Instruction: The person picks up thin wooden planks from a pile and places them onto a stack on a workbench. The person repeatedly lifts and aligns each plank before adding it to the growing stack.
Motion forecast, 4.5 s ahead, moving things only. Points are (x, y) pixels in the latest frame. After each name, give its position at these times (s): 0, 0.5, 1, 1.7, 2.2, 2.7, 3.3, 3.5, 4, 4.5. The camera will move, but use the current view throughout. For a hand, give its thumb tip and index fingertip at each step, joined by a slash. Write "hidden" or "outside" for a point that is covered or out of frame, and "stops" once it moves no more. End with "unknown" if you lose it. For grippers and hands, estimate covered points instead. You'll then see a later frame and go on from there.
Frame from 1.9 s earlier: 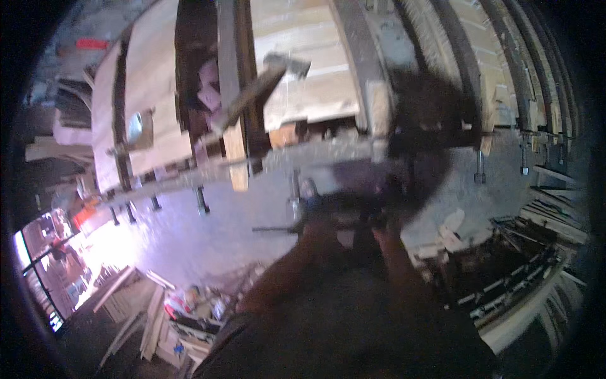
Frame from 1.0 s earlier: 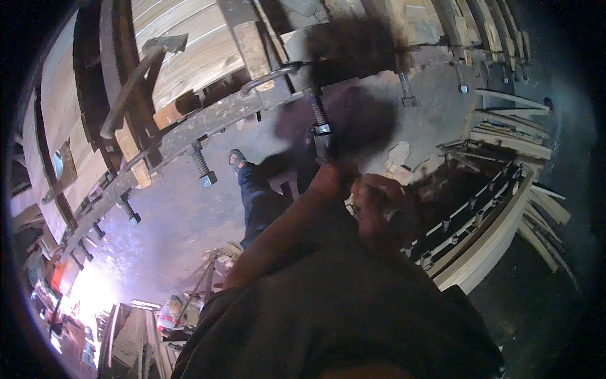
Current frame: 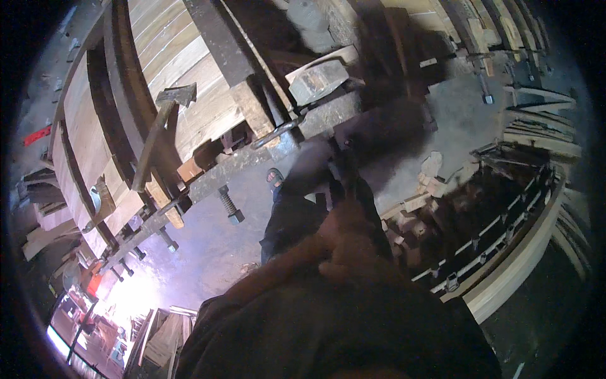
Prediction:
metal T-handle socket wrench: (350, 189) (354, 179) (364, 191) (369, 190) (365, 188) (365, 185) (356, 190) (355, 188) (338, 200) (322, 191)
left hand: (364, 231)/(363, 225) (395, 221)/(405, 214) (406, 214)/(412, 207) (414, 195)/(411, 185) (412, 183)/(409, 175) (402, 191)/(399, 185) (376, 200)/(374, 194) (348, 223)/(347, 213) (282, 217)/(279, 216) (275, 203)/(274, 206)
right hand: (329, 262)/(328, 252) (404, 223)/(407, 212) (450, 199)/(453, 193) (452, 177)/(453, 172) (449, 154)/(449, 149) (437, 158)/(430, 158) (359, 199)/(352, 197) (359, 181)/(352, 177) (355, 184)/(355, 168) (357, 173)/(353, 166)

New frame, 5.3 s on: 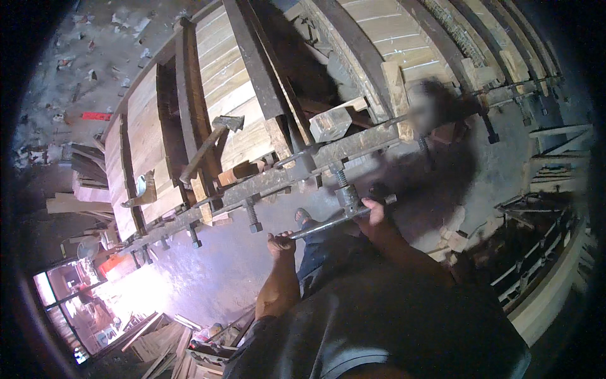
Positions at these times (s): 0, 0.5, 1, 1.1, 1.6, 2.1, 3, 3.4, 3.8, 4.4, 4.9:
metal T-handle socket wrench: (336, 220) (342, 219) (317, 256) (300, 263) (257, 268) (263, 271) (246, 243) (255, 252) (249, 259) (242, 261) (242, 261)
left hand: (270, 234)/(278, 234) (276, 234)/(283, 233) (265, 264)/(269, 265) (254, 271)/(257, 272) (201, 282)/(207, 287) (208, 288)/(214, 295) (225, 272)/(234, 279) (211, 274)/(227, 274) (222, 281)/(228, 269) (217, 318)/(218, 316) (219, 330)/(221, 332)
right hand: (367, 198)/(357, 196) (370, 198)/(364, 195) (332, 242)/(329, 236) (314, 238)/(308, 233) (292, 236)/(284, 239) (292, 235)/(282, 240) (236, 267)/(245, 269) (225, 262)/(236, 275) (249, 260)/(247, 260) (278, 220)/(271, 227) (249, 247)/(256, 245)

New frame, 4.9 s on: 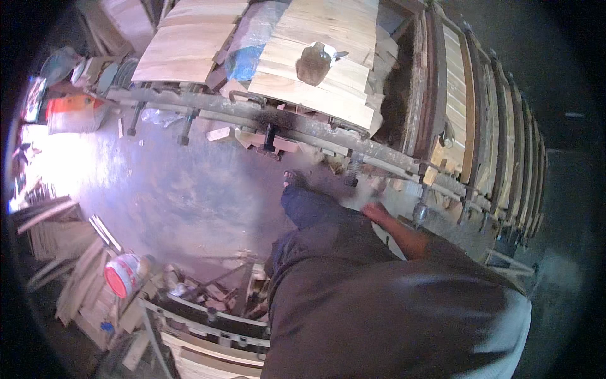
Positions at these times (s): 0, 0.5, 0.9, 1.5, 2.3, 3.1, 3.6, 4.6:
pale wooden plank: outside outside outside outside outside outside outside (346, 21)
left hand: (280, 298)/(280, 300) (214, 277)/(216, 280) (196, 255)/(198, 258) (216, 203)/(219, 209) (236, 86)/(236, 95) outside (304, 3)/(298, 5) (308, 12)/(294, 3)
right hand: (361, 211)/(365, 213) (353, 237)/(354, 237) (343, 252)/(344, 256) (394, 143)/(392, 140) (394, 106)/(390, 108) (375, 20)/(376, 25) (376, 24)/(381, 28) (390, 45)/(394, 42)

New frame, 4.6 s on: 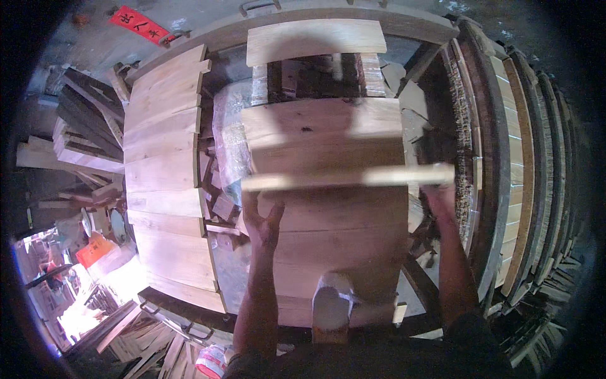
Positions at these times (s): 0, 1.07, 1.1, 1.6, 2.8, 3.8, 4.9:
cut-open plastic glue jug: (332, 307) (332, 307) (332, 307) (335, 305) (328, 276) stops
glue brush: (348, 297) (352, 300) (349, 303) (344, 301) (366, 270) (278, 202) (442, 194)
pale wooden plank: (347, 177) (348, 189) stops
left hand: (280, 199)/(250, 180) (300, 315)/(284, 290) (309, 329)/(293, 304) (340, 330)/(330, 326) (305, 300)/(274, 280) (319, 293)/(287, 271) (313, 293)/(282, 272)
right hand: (424, 182)/(429, 169) (358, 304)/(357, 291) (354, 306)/(352, 294) (358, 300)/(355, 291) (388, 252)/(388, 254) (301, 186)/(315, 189) (476, 189)/(480, 178)

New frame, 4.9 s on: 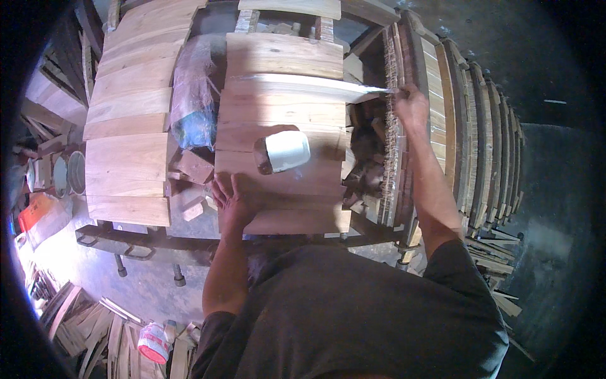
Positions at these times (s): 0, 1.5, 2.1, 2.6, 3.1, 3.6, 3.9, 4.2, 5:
glue brush: (373, 90) (230, 67) (372, 85) (327, 82) (366, 95) (316, 146) (306, 166) stops
pale wooden plank: (305, 89) (305, 89) (305, 89) (305, 89) (305, 89) (305, 89) (305, 89) (304, 89) (292, 22)
right hand: (399, 91)/(402, 87) (249, 69)/(250, 57) (392, 99)/(393, 89) (341, 97)/(340, 85) (379, 107)/(382, 97) (335, 158)/(336, 148) (363, 134)/(368, 122) (357, 110)/(364, 101) (330, 39)/(344, 40)

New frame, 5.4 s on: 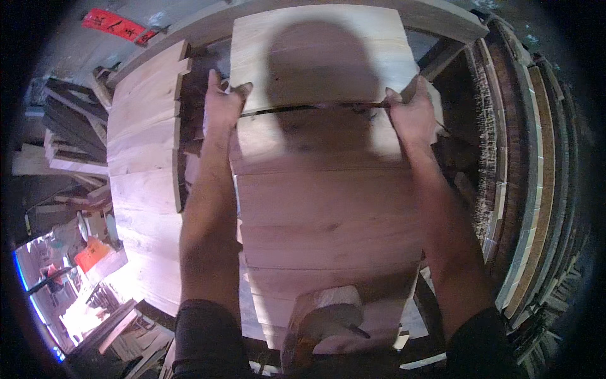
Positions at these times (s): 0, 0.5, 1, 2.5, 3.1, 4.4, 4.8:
glue brush: (356, 330) (356, 330) (356, 330) (356, 330) (356, 330) (346, 313) (350, 317)
pale wooden plank with a dark knot: (320, 138) (320, 138) (320, 138) (322, 140) (324, 275) (318, 325) (318, 325)
left hand: (249, 84)/(219, 72) (253, 80)/(225, 65) (257, 82)/(233, 62) (246, 130)/(235, 121) (234, 247)/(219, 229) (249, 306)/(232, 287) (263, 335)/(248, 322)
right hand: (392, 92)/(422, 78) (393, 93)/(424, 78) (404, 94)/(425, 80) (411, 99)/(432, 94) (436, 234)/(447, 215) (350, 317)/(355, 309) (363, 318)/(361, 312)

